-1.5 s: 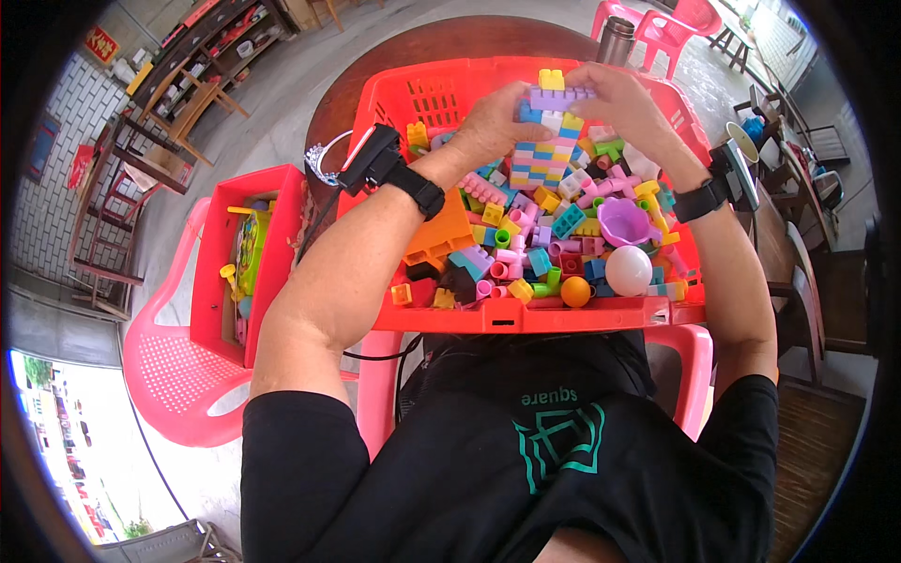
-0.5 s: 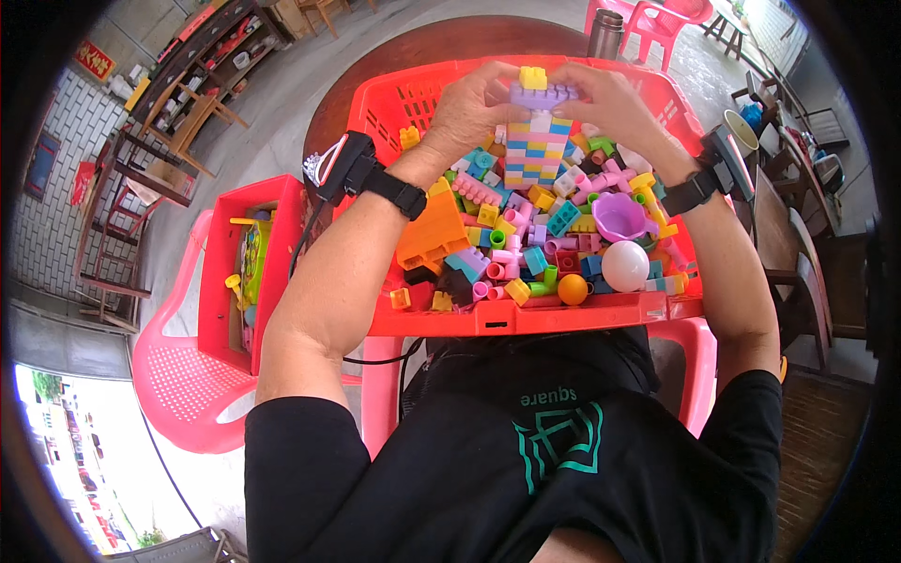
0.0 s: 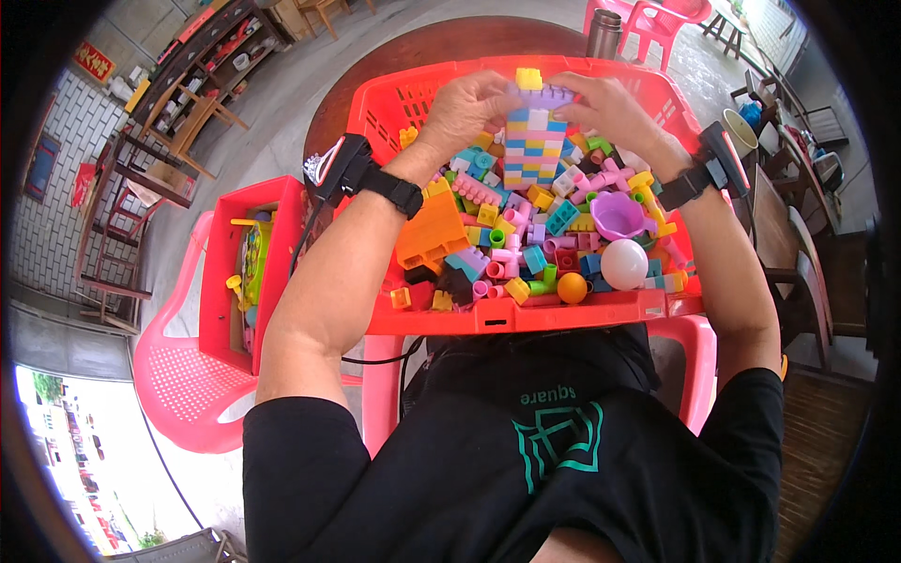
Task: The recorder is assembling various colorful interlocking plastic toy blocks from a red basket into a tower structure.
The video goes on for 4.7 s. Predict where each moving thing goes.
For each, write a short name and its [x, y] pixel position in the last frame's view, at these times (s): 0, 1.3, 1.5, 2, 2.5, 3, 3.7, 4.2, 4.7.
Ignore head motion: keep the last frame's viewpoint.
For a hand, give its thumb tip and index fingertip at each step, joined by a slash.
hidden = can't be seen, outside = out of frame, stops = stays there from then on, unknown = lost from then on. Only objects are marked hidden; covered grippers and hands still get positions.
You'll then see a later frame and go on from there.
long lavender block: [539, 97] [546, 101] [546, 108] [554, 110] [526, 89] stops
small yellow block: [528, 79] [531, 81] [539, 90] [558, 94] [574, 99] [587, 103] [586, 79] [573, 86] [571, 88]
left hand: [520, 101]/[518, 95] [531, 106]/[527, 94] [545, 119]/[541, 106] [546, 119]/[544, 111] [525, 120]/[517, 94] [524, 123]/[514, 91] [514, 145]/[523, 115] [530, 116]/[528, 107] [531, 120]/[527, 101]
right hand: [557, 112]/[552, 85] [558, 118]/[557, 85] [549, 105]/[552, 81] [560, 80]/[560, 83] [593, 119]/[596, 114] [587, 109]/[577, 92] [587, 87]/[579, 71] [575, 88]/[570, 83] [572, 92]/[568, 86]

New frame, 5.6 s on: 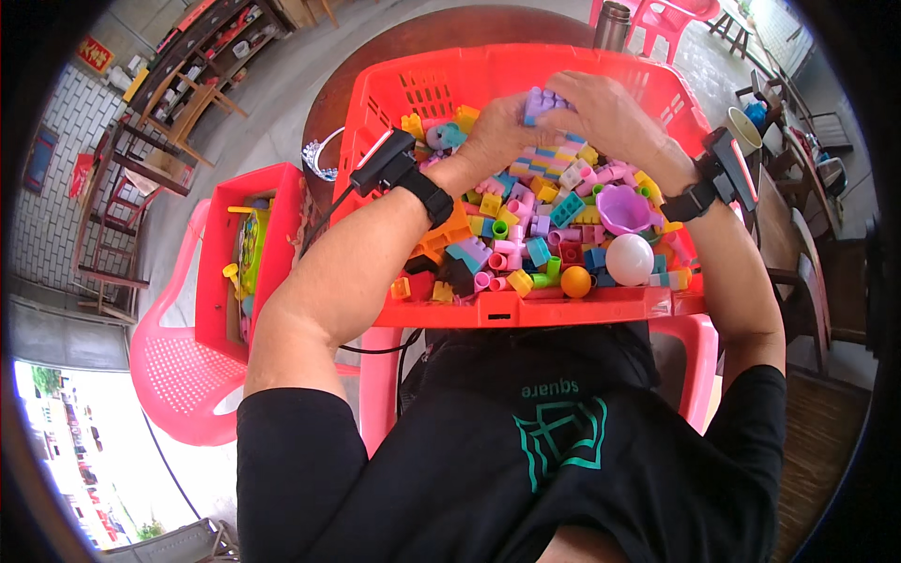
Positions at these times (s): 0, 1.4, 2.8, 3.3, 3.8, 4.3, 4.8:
long lavender block: [545, 104] hidden [602, 143] stops
small yellow block: hidden [576, 127] [564, 93] [565, 96] stops
left hand: [566, 140]/[562, 117] [557, 143]/[550, 122] [533, 148]/[536, 125] [534, 151]/[536, 131] [521, 162]/[525, 139] stops
right hand: [548, 119]/[555, 91] [552, 109]/[559, 98] [605, 153]/[597, 131] stops

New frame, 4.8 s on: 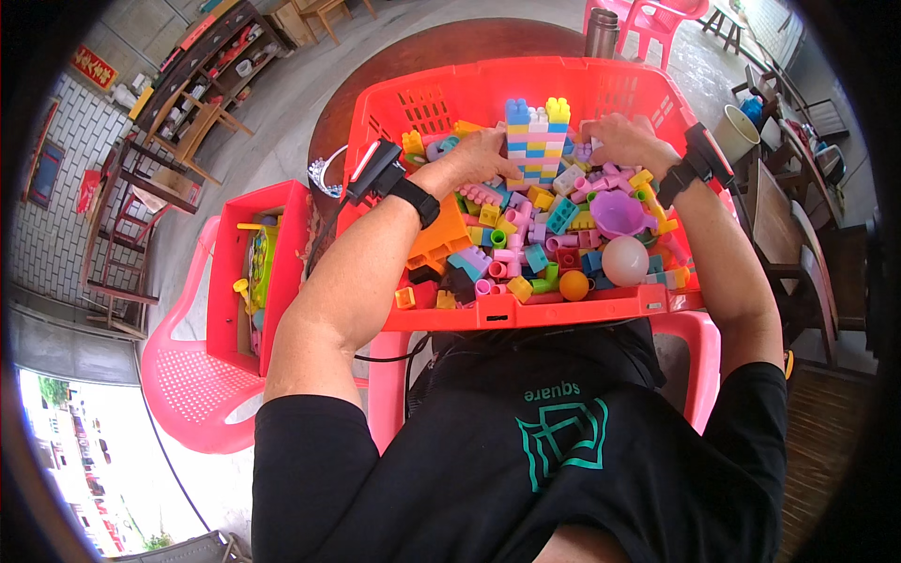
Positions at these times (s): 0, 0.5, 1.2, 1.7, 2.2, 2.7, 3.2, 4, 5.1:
small yellow block: [558, 110] [557, 110] [555, 110] [560, 111] [558, 109] [553, 114] [544, 104] [533, 110] [530, 113]
left hand: [516, 171]/[520, 149] [517, 172]/[520, 150] [517, 173]/[521, 151] [521, 173]/[523, 152] [530, 165]/[532, 143] [553, 140]/[540, 115] [551, 140]/[538, 117] [537, 165]/[541, 137] [528, 166]/[533, 148]
right hand: [600, 163]/[589, 142] [601, 163]/[589, 140] [601, 163]/[589, 140] [597, 140]/[591, 126] [560, 124]/[555, 105] [555, 126]/[555, 109] [548, 114]/[545, 103] [532, 122]/[534, 99] [593, 135]/[591, 123]

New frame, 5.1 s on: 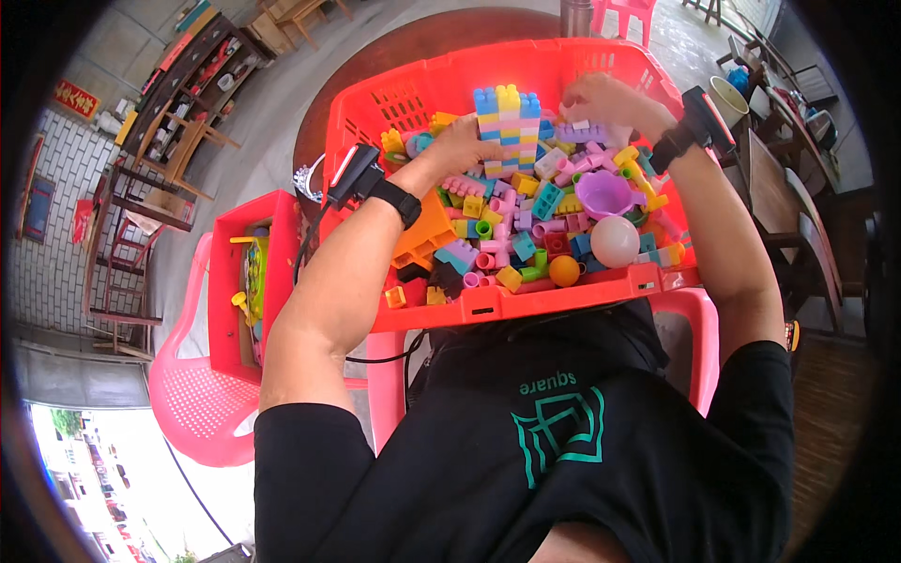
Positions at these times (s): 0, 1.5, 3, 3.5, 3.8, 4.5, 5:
long lavender block: [580, 132] [580, 132] [580, 132] [546, 135] [545, 124] [503, 75] [497, 77]
small white block: [577, 121] [534, 83] [532, 88] [525, 80] [521, 81] [544, 96] [541, 98]
left hand: [509, 153]/[513, 134] [513, 148]/[517, 127] [514, 128]/[514, 110] [502, 115]/[503, 105] [479, 83]/[496, 96] [498, 90]/[504, 100] [501, 96]/[502, 95]
right hand: [574, 115]/[572, 104] [538, 93]/[535, 75] [560, 134]/[544, 113] [568, 141]/[555, 122] [571, 120]/[561, 106] [543, 68]/[535, 66] [536, 81]/[528, 67]

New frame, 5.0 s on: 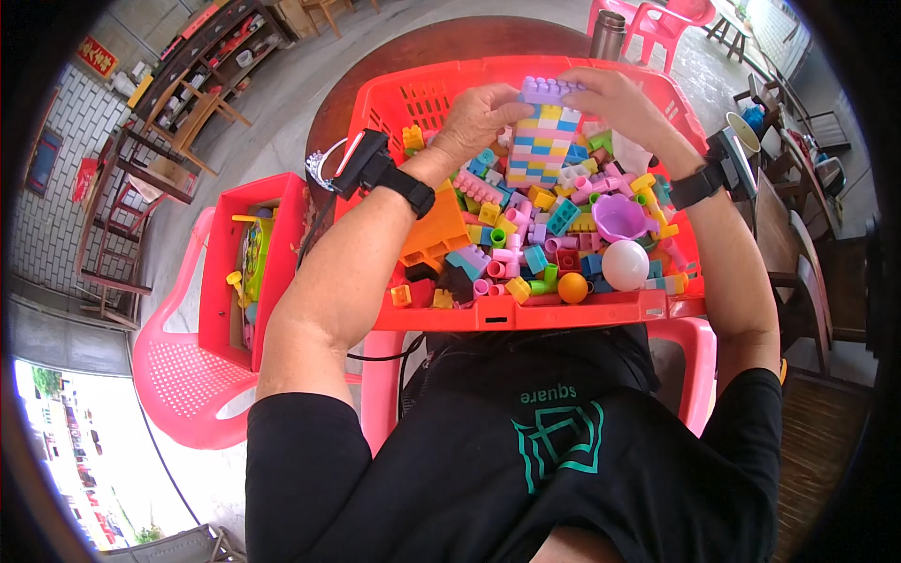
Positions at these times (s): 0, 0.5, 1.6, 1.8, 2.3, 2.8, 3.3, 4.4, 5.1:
multicolored block tower: [541, 146] [540, 147] [539, 148] [536, 149] [537, 149] [500, 131] [526, 141] [521, 125] [515, 124]
long lavender block: [552, 91] [548, 92] [544, 97] [540, 98] [543, 97] [501, 70] [525, 88] [516, 67] [513, 64]
small yellow block: [550, 111] [548, 113] [542, 115] [540, 116] [544, 115] [507, 85] [527, 105] [521, 85] [515, 82]
small white block: [570, 115] [569, 118] hidden hidden hidden [524, 85] [548, 105] [541, 85] [536, 81]
left hand: [532, 108]/[531, 107] [529, 112]/[525, 96] [526, 101]/[525, 87] [527, 102]/[526, 87] [532, 105]/[529, 87] [501, 95]/[491, 78] [520, 109]/[515, 91] [513, 97]/[512, 78] [508, 93]/[507, 79]
right hand: [569, 98]/[561, 83] [562, 99]/[561, 85] [557, 112]/[552, 85] [557, 119]/[550, 86] [558, 117]/[552, 82] [579, 163]/[576, 146] [587, 159]/[580, 140] [596, 143]/[589, 131] [591, 167]/[584, 159]

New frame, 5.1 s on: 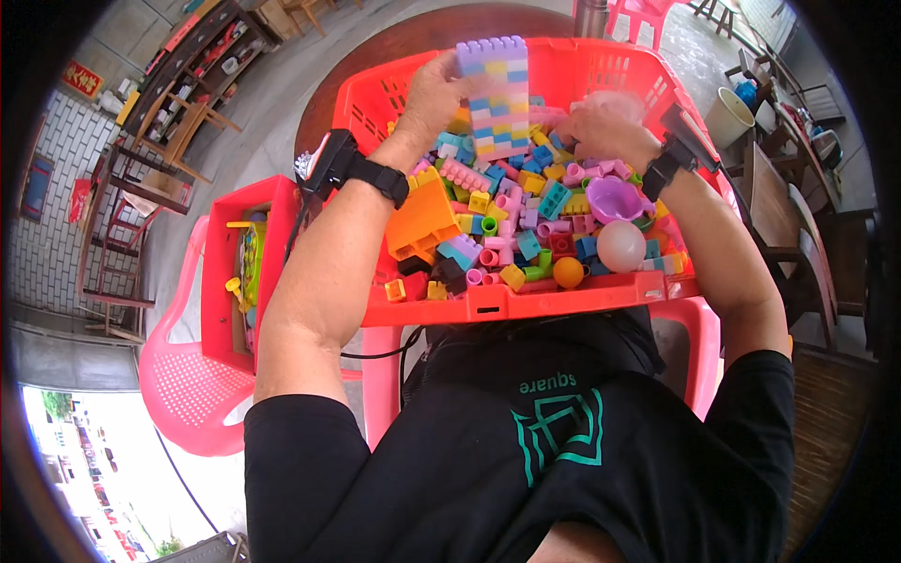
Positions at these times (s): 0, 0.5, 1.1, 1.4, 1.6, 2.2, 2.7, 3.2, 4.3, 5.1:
multicolored block tower: [498, 110] [511, 122] [512, 121] [519, 125] stops
long lavender block: [491, 49] [502, 64] [504, 61] [519, 69] [527, 75] [519, 78] stops
small yellow block: hidden hidden hidden [566, 61] [553, 49] [546, 63] [546, 63] [545, 67] [539, 61] [539, 61]
small yellow block: [496, 68] [505, 81] [508, 79] [520, 87] stops
small white block: [517, 65] [527, 78] [529, 77] [542, 87] [547, 95] [544, 98] [545, 98] [545, 98] [540, 91] [540, 90]
left hand: [488, 79]/[487, 65] [507, 109]/[502, 84] [502, 115]/[497, 88] [505, 118]/[501, 91] [510, 121]/[507, 91] [521, 106]/[510, 82] [518, 113]/[509, 85] [523, 114]/[506, 90] [508, 146]/[506, 122] [484, 63]/[501, 76]
right hand: [581, 148]/[574, 141] [575, 130]/[565, 111] [605, 119]/[598, 96] [573, 58]/[563, 56] [563, 44]/[551, 47] [544, 71]/[545, 54] [546, 75]/[545, 53] [545, 81]/[551, 65] [564, 124]/[558, 103] [590, 134]/[580, 124]

